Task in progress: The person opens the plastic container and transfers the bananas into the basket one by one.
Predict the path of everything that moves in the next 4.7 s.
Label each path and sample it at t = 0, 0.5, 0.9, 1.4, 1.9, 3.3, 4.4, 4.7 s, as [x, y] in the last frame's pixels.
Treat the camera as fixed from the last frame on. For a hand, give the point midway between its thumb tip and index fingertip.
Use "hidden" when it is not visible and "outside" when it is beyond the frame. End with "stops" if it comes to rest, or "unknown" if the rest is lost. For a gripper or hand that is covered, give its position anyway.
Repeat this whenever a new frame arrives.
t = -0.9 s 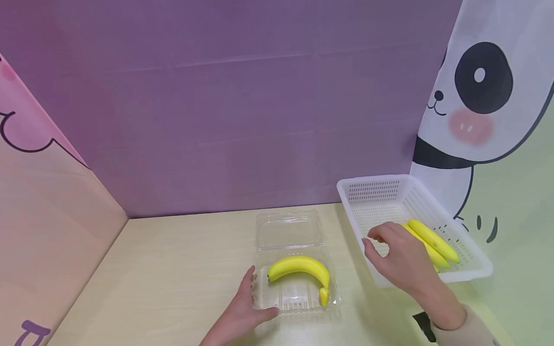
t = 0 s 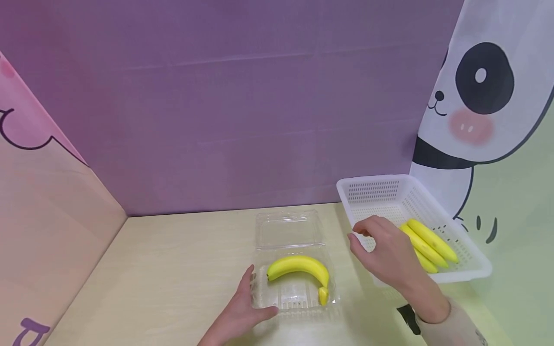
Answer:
right hand: [345, 233] [334, 234] [326, 234] [313, 238] [304, 243] [293, 255] [285, 266] [281, 272]

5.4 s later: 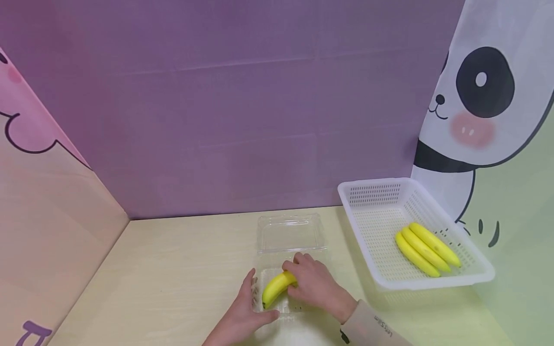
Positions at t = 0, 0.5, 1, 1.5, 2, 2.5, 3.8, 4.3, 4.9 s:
single yellow banana: [296, 277] [296, 272] [296, 268] [296, 263] [299, 259] [304, 253] [327, 238] [334, 235] [342, 230]
right hand: [281, 277] [282, 271] [283, 267] [283, 263] [285, 258] [292, 253] [316, 237] [322, 235] [329, 229]

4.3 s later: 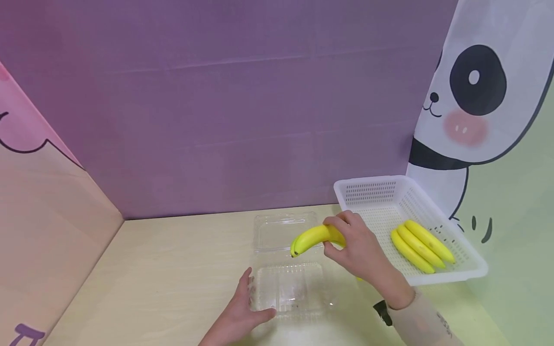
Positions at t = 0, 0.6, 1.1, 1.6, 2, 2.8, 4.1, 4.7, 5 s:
single yellow banana: [330, 233] [338, 228] [344, 220] [354, 215] [361, 212] [374, 215] [392, 225] [394, 229] [393, 233]
right hand: [318, 233] [325, 227] [333, 220] [341, 216] [348, 213] [361, 216] [379, 224] [382, 230] [380, 233]

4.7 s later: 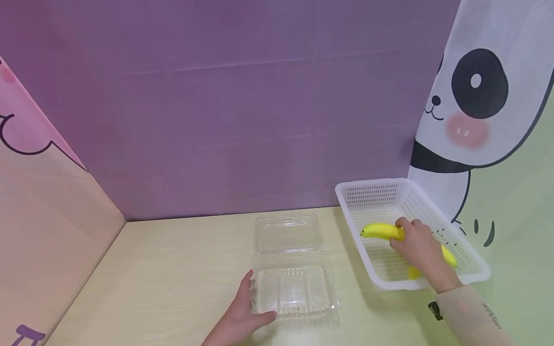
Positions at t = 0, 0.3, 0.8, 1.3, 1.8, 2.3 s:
single yellow banana: [396, 232] [394, 236] [392, 239] [387, 247] stops
right hand: [383, 232] [381, 235] [380, 239] [379, 242] [376, 239] [367, 244]

